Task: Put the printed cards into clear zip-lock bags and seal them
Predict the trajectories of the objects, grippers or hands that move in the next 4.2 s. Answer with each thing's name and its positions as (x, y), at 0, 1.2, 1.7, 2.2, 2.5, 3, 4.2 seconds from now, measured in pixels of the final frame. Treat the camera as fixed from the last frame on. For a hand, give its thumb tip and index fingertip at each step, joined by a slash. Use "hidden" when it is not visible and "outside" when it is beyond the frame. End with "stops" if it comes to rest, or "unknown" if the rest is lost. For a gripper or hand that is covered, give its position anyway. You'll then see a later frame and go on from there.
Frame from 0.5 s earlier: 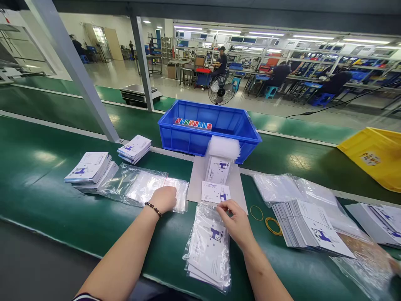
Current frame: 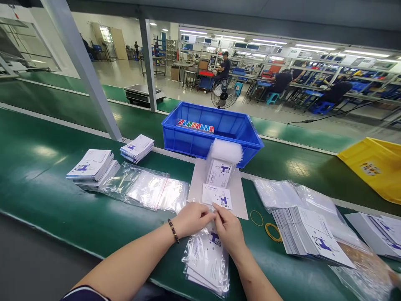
clear zip-lock bag: (200, 232) (200, 233) (206, 230) (209, 219) (208, 213) (212, 211) (211, 251)
white card with purple print: (217, 196) (217, 196) (217, 196) (216, 196) (213, 196) (218, 201) (209, 259)
left hand: (213, 213)/(204, 223) (207, 202)/(205, 212) (205, 212)/(204, 215) (206, 203)/(205, 200) (206, 198)/(202, 202) (209, 203)/(199, 210) (217, 217)/(216, 218)
right hand: (215, 212)/(208, 204) (212, 213)/(209, 211) (216, 221)/(217, 230) (229, 206)/(227, 198) (226, 206)/(224, 199) (232, 201)/(231, 193) (219, 224)/(219, 231)

